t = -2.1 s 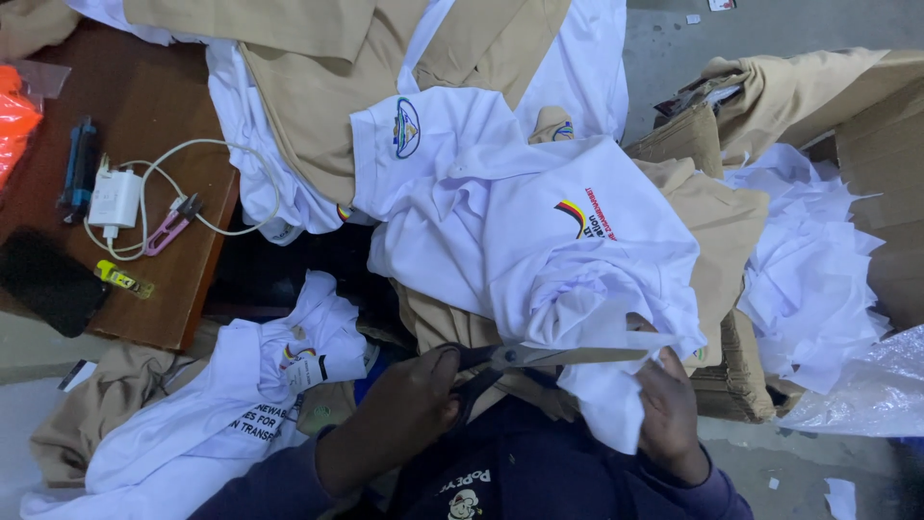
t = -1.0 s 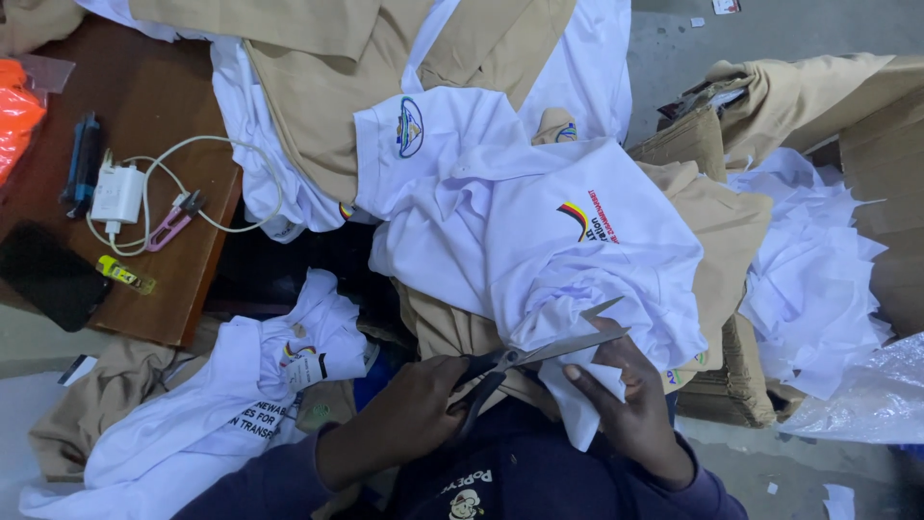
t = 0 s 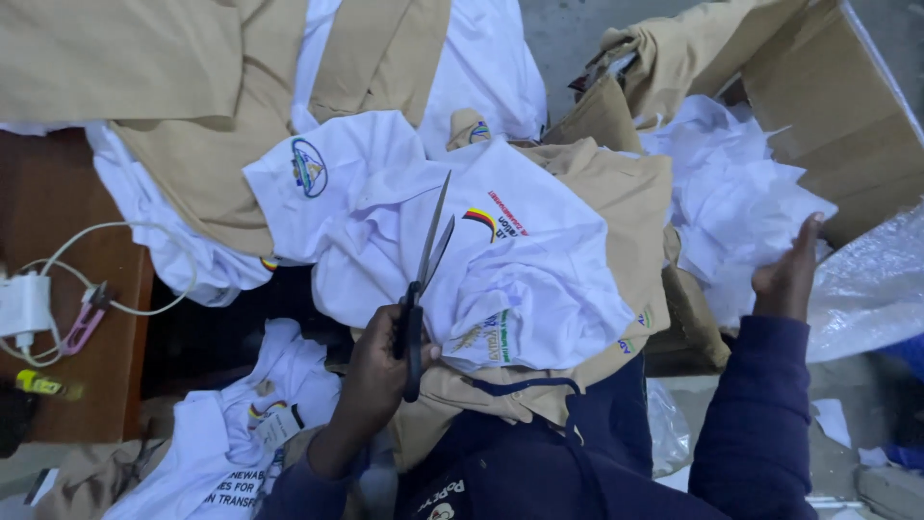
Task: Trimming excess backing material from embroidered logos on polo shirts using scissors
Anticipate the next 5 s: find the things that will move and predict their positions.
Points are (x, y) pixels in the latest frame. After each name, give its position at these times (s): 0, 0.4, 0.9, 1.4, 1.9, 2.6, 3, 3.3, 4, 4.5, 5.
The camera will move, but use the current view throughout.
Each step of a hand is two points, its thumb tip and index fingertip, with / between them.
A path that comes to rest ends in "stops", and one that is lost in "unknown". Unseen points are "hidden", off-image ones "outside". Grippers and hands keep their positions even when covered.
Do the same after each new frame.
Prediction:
large black-handled scissors: (417, 289) (451, 274) (439, 264) (522, 242) (448, 219) (442, 272) (459, 306) (470, 238) (428, 261) (450, 277) (418, 287)
white embroidered polo shirt: (448, 248) (458, 246) (499, 255) (470, 249) (466, 260) (474, 256) (448, 248) (437, 261) (444, 269) (433, 283) (451, 281)
large white backing sheet: hidden hidden hidden hidden hidden hidden hidden (547, 347) (515, 356) (516, 348) (526, 331)
left hand: (439, 350)/(419, 320) (492, 354)/(474, 323) (461, 328)/(441, 316) (538, 306)/(525, 269) (487, 265)/(455, 240) (480, 327)/(465, 291) (499, 345)/(484, 324) (499, 289)/(464, 254) (468, 333)/(447, 302) (478, 345)/(462, 327) (461, 343)/(446, 326)
right hand: (820, 213)/(801, 194) (532, 387)/(529, 336) (630, 311)/(622, 300) (553, 301)/(558, 251) (567, 404)/(526, 332) (594, 297)/(574, 263) (614, 229)/(557, 203) (581, 227)/(532, 220) (556, 272)/(549, 287) (542, 287)/(520, 283) (594, 282)/(571, 266)

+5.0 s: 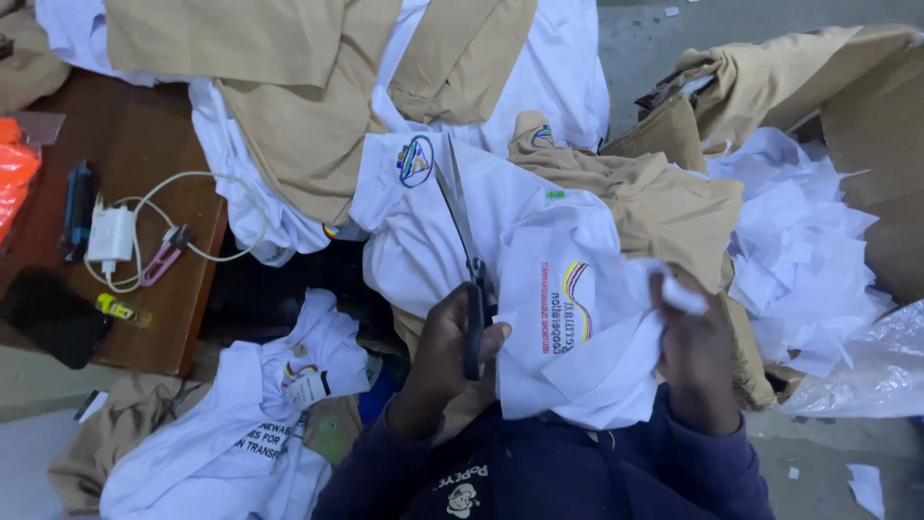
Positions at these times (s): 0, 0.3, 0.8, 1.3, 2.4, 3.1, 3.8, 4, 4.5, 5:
large black-handled scissors: (475, 267) (455, 256) (525, 236) (507, 252) (489, 287) (548, 289) (487, 338) (469, 435) (501, 388) (518, 375)
white embroidered polo shirt: (505, 267) (511, 264) (517, 262) (510, 257) (505, 273) (511, 274) (526, 267) (528, 269) (519, 260) (525, 256)
white backing strip: hidden hidden hidden hidden hidden (593, 331) (613, 299) (628, 291) (619, 302) (616, 317)
large white backing sheet: (575, 325) (561, 331) (577, 320) (589, 331) (613, 342) (622, 317) (650, 304) (664, 297) (655, 301) (655, 305)
left hand: (511, 327)/(497, 308) (504, 317)/(496, 302) (537, 299)/(513, 280) (540, 273)/(507, 270) (532, 366)/(523, 335) (570, 359)/(554, 324) (495, 387)/(491, 379) (442, 471)/(442, 465) (474, 442)/(470, 439) (501, 428)/(499, 418)
right hand: (649, 286)/(626, 269) (697, 282)/(675, 285) (558, 362)/(571, 297) (678, 291)/(643, 245) (702, 374)/(680, 374) (593, 334)/(569, 319) (605, 310)/(589, 319) (627, 307)/(615, 322) (600, 324)/(584, 311) (585, 339)/(569, 342)

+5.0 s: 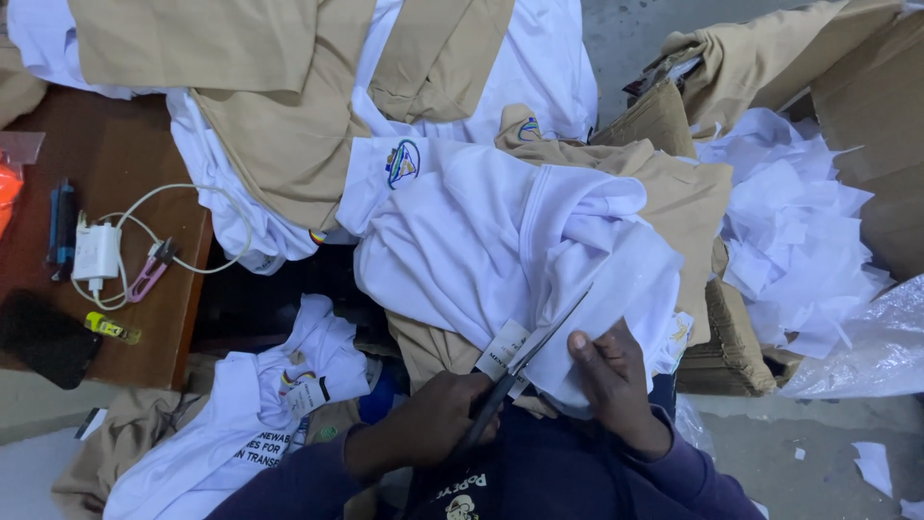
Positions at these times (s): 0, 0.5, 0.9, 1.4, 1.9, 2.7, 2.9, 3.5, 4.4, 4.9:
large black-handled scissors: (511, 373) (526, 346) (530, 315) (637, 175) (430, 189) (481, 266) (535, 262) (504, 353) (522, 343) (502, 337)
white embroidered polo shirt: (513, 253) (506, 255) (501, 253) (508, 259) (513, 247) (485, 254) (484, 249) (501, 243) (492, 242) (488, 245)
white backing strip: (606, 311) (592, 315) (562, 327) (824, 213) hidden hidden hidden hidden hidden hidden
large white backing sheet: (645, 296) (641, 300) (616, 294) (602, 311) (581, 252) (592, 230) (622, 245) (660, 237) (649, 273) (646, 299)
left hand: (495, 427)/(494, 417) (510, 403)/(506, 400) (531, 375)/(526, 364) (611, 237)/(597, 193) (522, 217)/(503, 212) (525, 301)/(505, 273) (536, 299)/(522, 285) (485, 406)/(483, 384) (506, 396)/(503, 380) (459, 361)/(439, 360)
right hand: (576, 334)/(561, 337) (563, 346)/(548, 345) (546, 356)/(533, 358) (798, 269)/(775, 248) (598, 309)/(613, 271) (574, 299)/(597, 265) (527, 317)/(537, 284) (608, 284)/(605, 310) (572, 331)/(578, 364) (676, 319)/(631, 275)

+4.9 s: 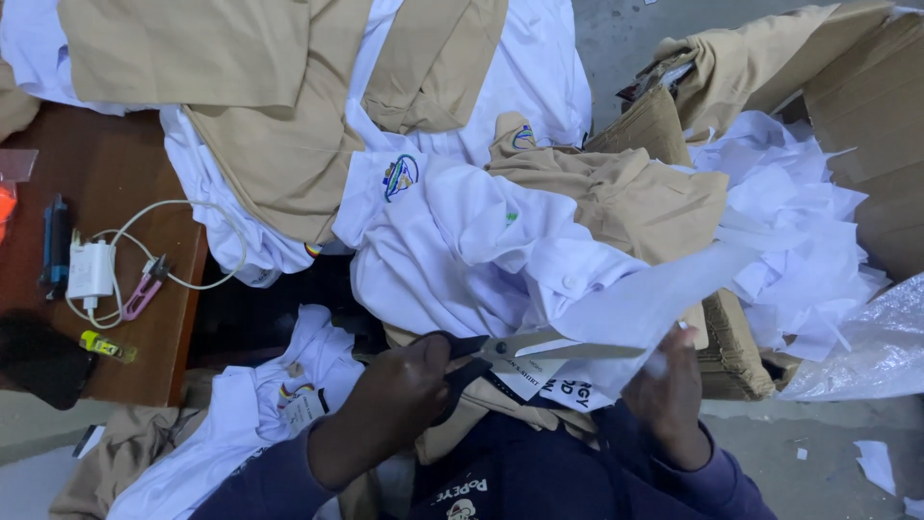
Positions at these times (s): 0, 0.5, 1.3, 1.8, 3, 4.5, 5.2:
large black-handled scissors: (500, 350) (476, 381) (507, 377) (524, 364) (606, 249) (485, 377) (502, 358)
white embroidered polo shirt: (484, 257) (496, 263) (486, 263) (490, 263) (526, 259) (496, 265) (451, 272)
large white backing sheet: (642, 311) (681, 342) (656, 359) (623, 378) (747, 377) (570, 368) (539, 379)
left hand: (457, 375)/(436, 373) (436, 420)/(446, 392) (477, 419)/(472, 394) (501, 406)/(488, 386) (597, 313)/(594, 286) (468, 442)/(474, 413) (500, 408)/(481, 404)
right hand: (673, 331)/(627, 286) (631, 357)/(639, 331) (598, 389)/(603, 353) (571, 406)/(565, 382) (745, 367)/(751, 387) (630, 281)/(586, 272) (575, 325)/(543, 333)

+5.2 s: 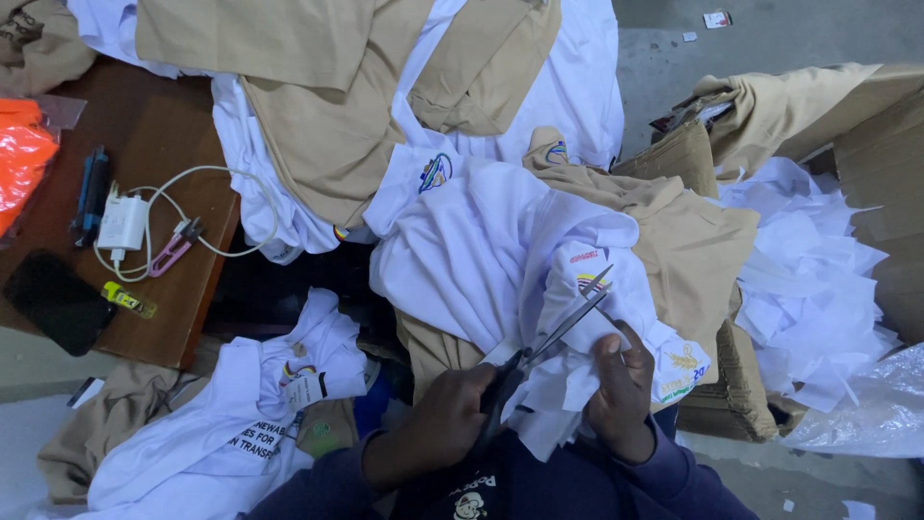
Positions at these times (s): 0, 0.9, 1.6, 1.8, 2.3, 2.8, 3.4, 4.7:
large black-handled scissors: (524, 358) (489, 194) (483, 282) (250, 350) (432, 309) (572, 278) (582, 344) (553, 228)
white embroidered polo shirt: (513, 260) (573, 272) (503, 270) (391, 320) (268, 372) (290, 380) stops
beige embroidered polo shirt: (681, 248) (681, 248) (681, 248) (681, 248) (681, 248) (596, 294) (568, 284) (561, 292)
left hand: (517, 407)/(497, 401) (529, 252)/(515, 229) (489, 352)/(480, 300) (308, 389)/(302, 341) (377, 323)/(370, 302) (558, 326)/(542, 294) (582, 394)/(569, 366) (561, 248)/(538, 246)
right hand: (607, 333)/(571, 339) (721, 334)/(739, 272) (530, 393)/(510, 359) (606, 351)/(580, 323) (683, 283)/(752, 251) (836, 315)/(881, 310) (652, 341)/(654, 302) (639, 366)/(623, 340)

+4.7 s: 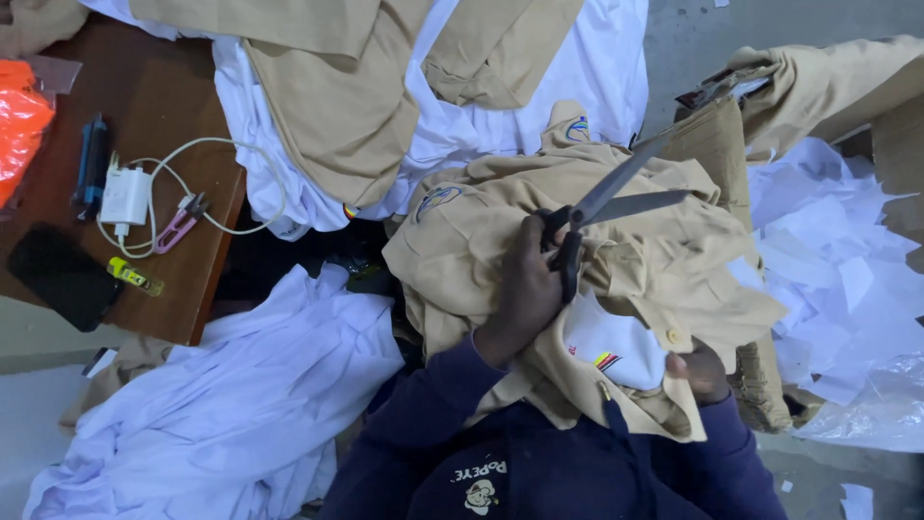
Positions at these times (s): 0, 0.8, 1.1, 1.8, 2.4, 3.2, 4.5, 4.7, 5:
large black-handled scissors: (575, 217) (497, 230) (458, 190) (482, 198) (517, 233) (537, 303) (564, 255) (510, 215) (523, 204)
left hand: (582, 239)/(558, 236) (563, 299)/(541, 279) (536, 256)/(524, 240) (536, 265)/(526, 246) (561, 295)/(541, 281) (560, 383)/(568, 371) (590, 309)/(580, 290) (569, 279)/(562, 258) (585, 286)/(582, 260)
right hand: (655, 359)/(639, 332) (640, 322)/(656, 284) (627, 344)/(652, 326) (630, 330)/(603, 295) (613, 292)/(622, 309) (551, 340)/(580, 303) (612, 318)/(617, 329) (593, 339)/(602, 353) (615, 336)/(594, 320)

